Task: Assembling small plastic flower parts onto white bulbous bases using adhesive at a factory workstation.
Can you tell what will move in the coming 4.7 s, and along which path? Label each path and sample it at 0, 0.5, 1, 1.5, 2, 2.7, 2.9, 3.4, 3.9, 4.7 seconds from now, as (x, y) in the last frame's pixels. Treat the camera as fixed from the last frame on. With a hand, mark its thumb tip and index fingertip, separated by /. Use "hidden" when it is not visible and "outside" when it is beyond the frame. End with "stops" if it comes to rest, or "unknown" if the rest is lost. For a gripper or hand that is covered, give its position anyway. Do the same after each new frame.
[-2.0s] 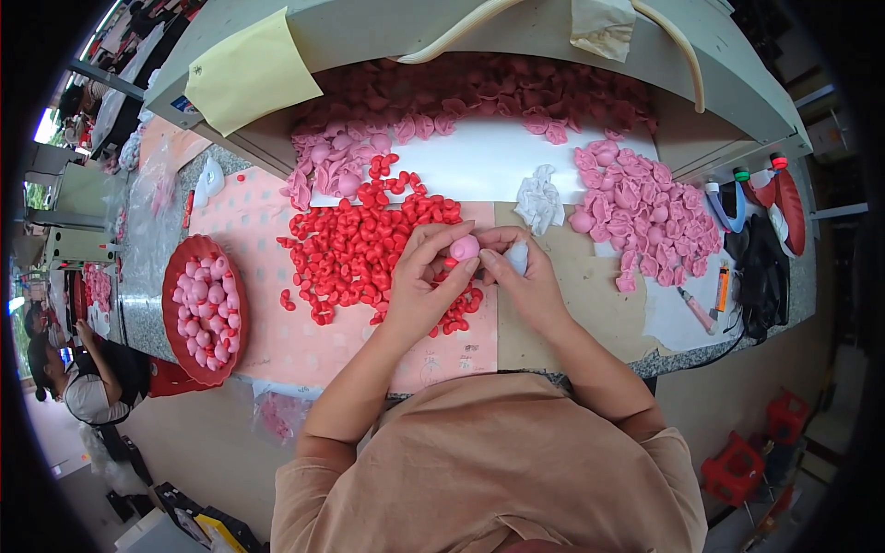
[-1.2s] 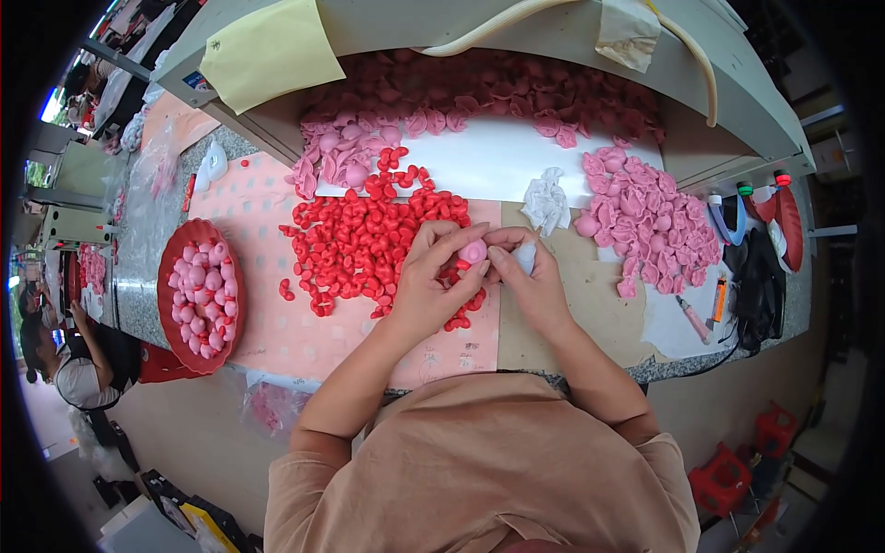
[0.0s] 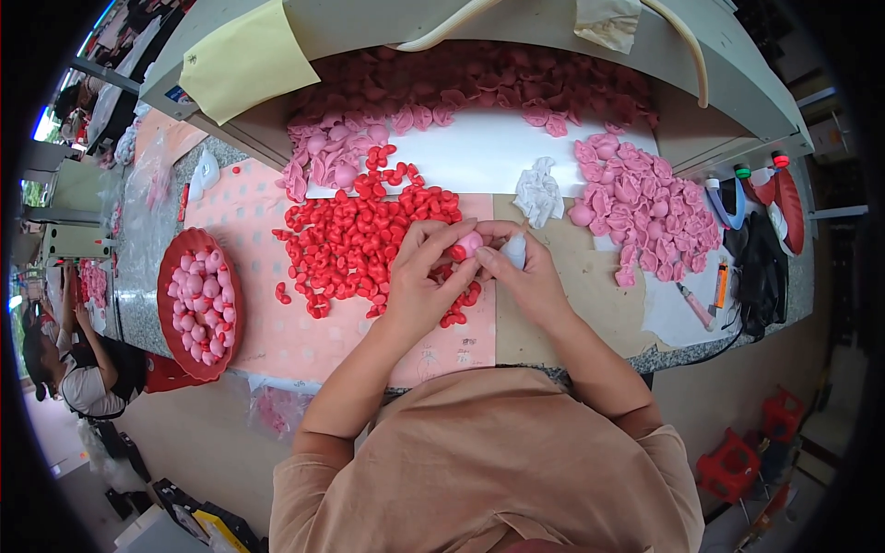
pink plastic bulb with red piece: (466, 246) (470, 246) (470, 248) (448, 247) (436, 285) (414, 267) (402, 261) (407, 262) (407, 262) hidden
translucent glue bottle: (514, 250) (519, 246) (517, 249) (492, 259) (466, 269) (449, 230) (437, 224) (444, 231) (443, 231) hidden
orange lighter: (720, 286) (720, 286) (720, 286) (720, 286) (720, 286) (612, 228) (533, 222) (533, 232) stops
left hand: (472, 262)/(469, 218) (476, 262)/(476, 224) (476, 263)/(473, 226) (463, 256)/(460, 229) (467, 285)/(469, 259) (449, 252)/(441, 223) (435, 241)/(424, 214) (437, 245)/(434, 218) (437, 245)/(433, 219) unknown
right hand: (482, 251)/(476, 232) (488, 246)/(479, 232) (487, 248)/(478, 233) (537, 225)/(517, 210) (672, 261)/(675, 245) (627, 213)/(599, 207) (542, 186)/(507, 225) (533, 198)/(516, 200) stops

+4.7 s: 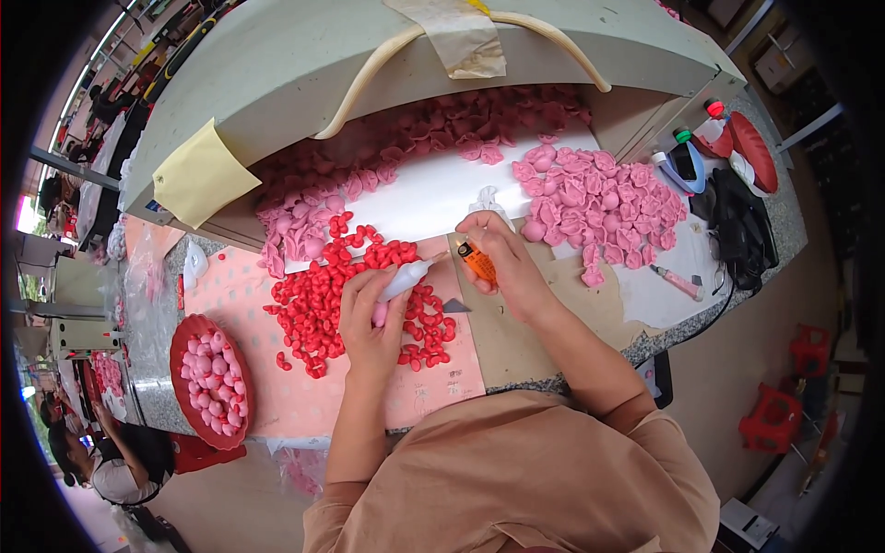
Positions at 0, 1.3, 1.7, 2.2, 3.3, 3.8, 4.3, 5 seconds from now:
pink plastic bulb with red piece: hidden (469, 333) (454, 315) (435, 291) (395, 285) (433, 280) (419, 276) (424, 283)
translucent glue bottle: hidden (506, 307) (559, 278) (510, 295) (505, 326) (511, 267) (470, 270) (477, 277)
orange lighter: (477, 263) (701, 263) stops
crumpled white tissue: (487, 202) (487, 202) (494, 214) (470, 255) (417, 248) (484, 265) (541, 280) (541, 280)
right hand: (476, 230)/(462, 235) (504, 319)/(490, 283) (549, 288)/(543, 256) (499, 311)/(499, 281) (501, 340)/(479, 327) (509, 276)/(486, 251) (465, 279)/(446, 258) (472, 288)/(451, 264)

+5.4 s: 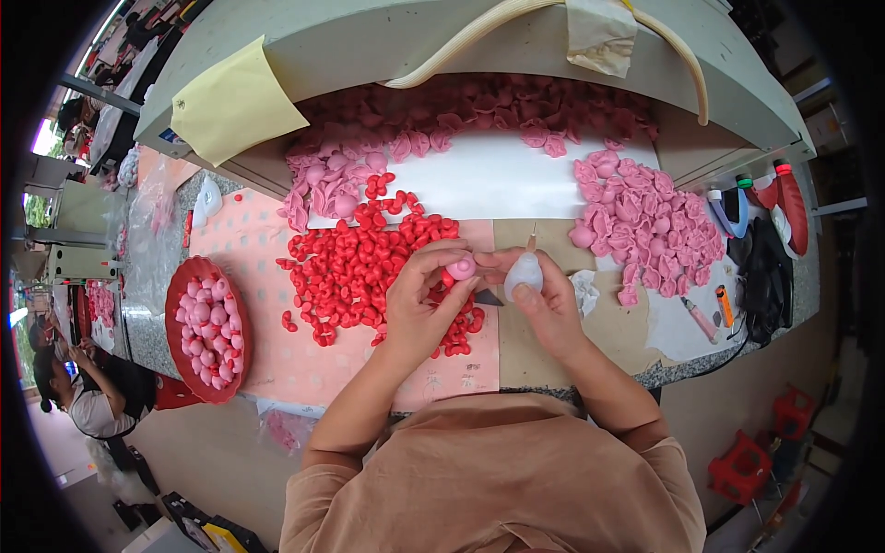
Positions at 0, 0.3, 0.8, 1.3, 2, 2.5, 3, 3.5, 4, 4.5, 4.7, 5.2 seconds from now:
pink plastic bulb with red piece: (460, 268) (457, 269) (449, 255) (452, 255) stops
translucent glue bottle: (524, 274) (520, 275) (524, 271) (524, 272) (546, 261) (555, 261) (561, 266) (552, 272) (551, 269) (552, 270) (551, 272) (543, 275)
left hand: (471, 282)/(461, 254) (469, 281)/(457, 255) (438, 258)/(444, 225) (430, 256)/(448, 227) (465, 280)/(455, 233) (464, 275)/(455, 229) (465, 276)/(457, 234) stops
right hand: (520, 286)/(496, 255) (516, 286)/(492, 257) (518, 281)/(497, 254) (519, 282)/(498, 257) (529, 273)/(526, 235) (558, 268)/(552, 250) (557, 272)/(557, 252) (550, 281)/(552, 257) (547, 276)/(549, 257) (548, 275)/(549, 258) (545, 277)/(549, 259) (537, 282)/(544, 261)

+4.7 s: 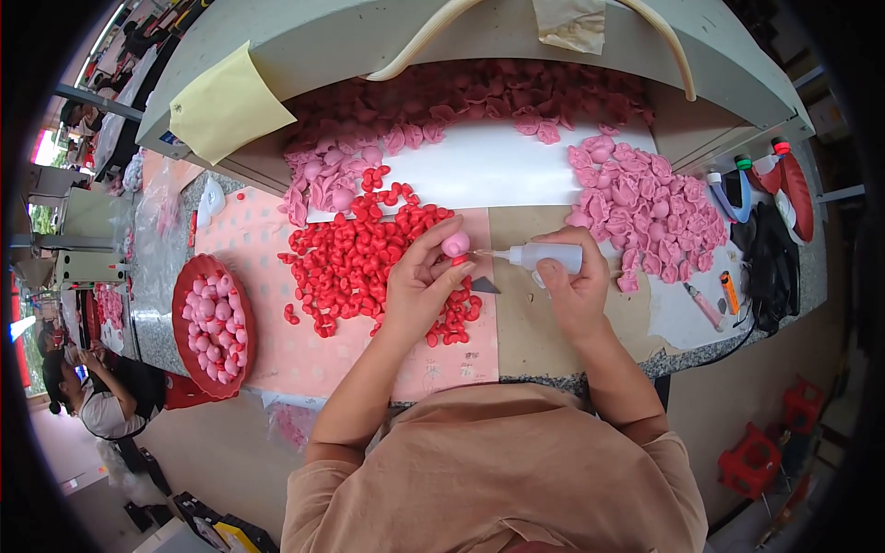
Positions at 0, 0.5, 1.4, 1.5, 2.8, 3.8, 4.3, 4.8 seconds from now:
translucent glue bottle: (545, 257) (537, 260) (534, 259) (533, 260) (532, 265) stops
right hand: (539, 262)/(544, 245) (530, 267)/(539, 247) (522, 268)/(534, 249) (522, 267)/(533, 248) (515, 273)/(532, 248) (504, 285)/(529, 258) stops

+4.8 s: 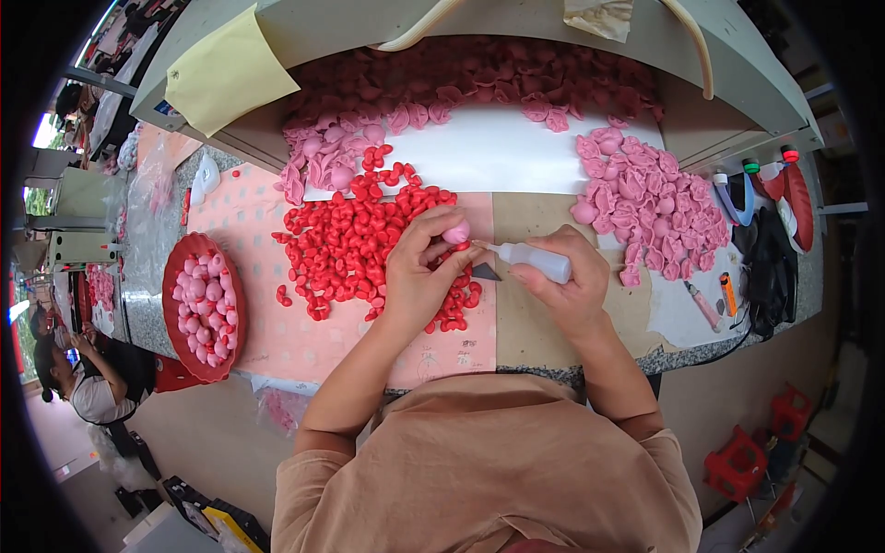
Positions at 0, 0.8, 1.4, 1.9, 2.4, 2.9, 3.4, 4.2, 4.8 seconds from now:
translucent glue bottle: (535, 260) (534, 261) (533, 263) (532, 265) (532, 264) (542, 257) (537, 258) (537, 258) (589, 231)
right hand: (511, 271)/(533, 245) (510, 273)/(533, 247) (509, 276)/(532, 247) (508, 277)/(532, 249) (508, 279)/(531, 249) (523, 265)/(544, 244) (516, 266)/(538, 243) (515, 269)/(537, 243) (554, 234)/(574, 216)

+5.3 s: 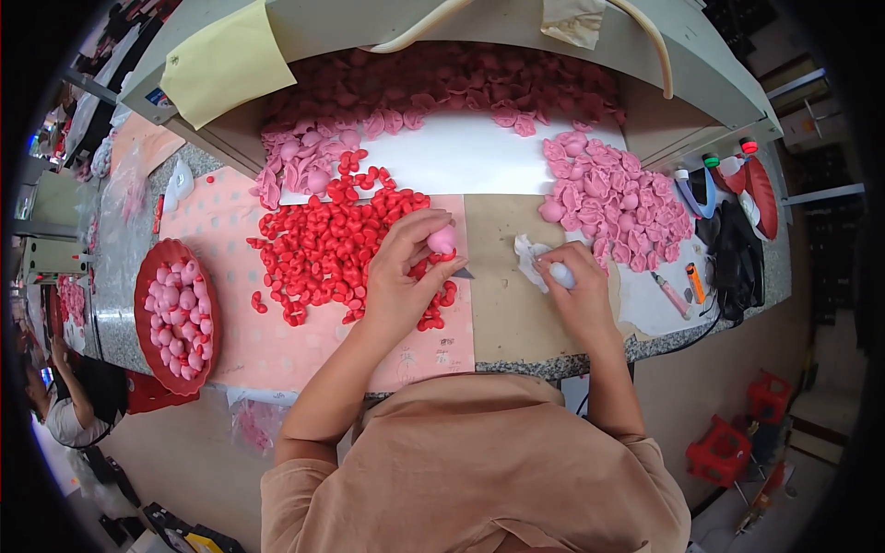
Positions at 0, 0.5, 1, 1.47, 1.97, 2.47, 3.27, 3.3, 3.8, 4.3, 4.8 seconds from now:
pink plastic bulb with red piece: (442, 241) (447, 244) (452, 249) (452, 250) (450, 247) (459, 250) stops
translucent glue bottle: (560, 274) (551, 261) (496, 285) (520, 295) (550, 268) (510, 245) stops
crumpled white tissue: (531, 260) (522, 262) (470, 260) (489, 265) (517, 258) (502, 283) hidden hidden hidden hidden hidden
left hand: (457, 262)/(444, 219) (461, 265)/(450, 221) (460, 271)/(456, 225) (463, 271)/(456, 228) (456, 271)/(450, 220) (465, 276)/(459, 221) stops
right hand: (542, 275)/(546, 261) (523, 259)/(523, 246) (475, 273)/(458, 252) (499, 282)/(478, 258) (519, 267)/(509, 240) (480, 249)/(466, 227) (479, 253)/(465, 231) stops

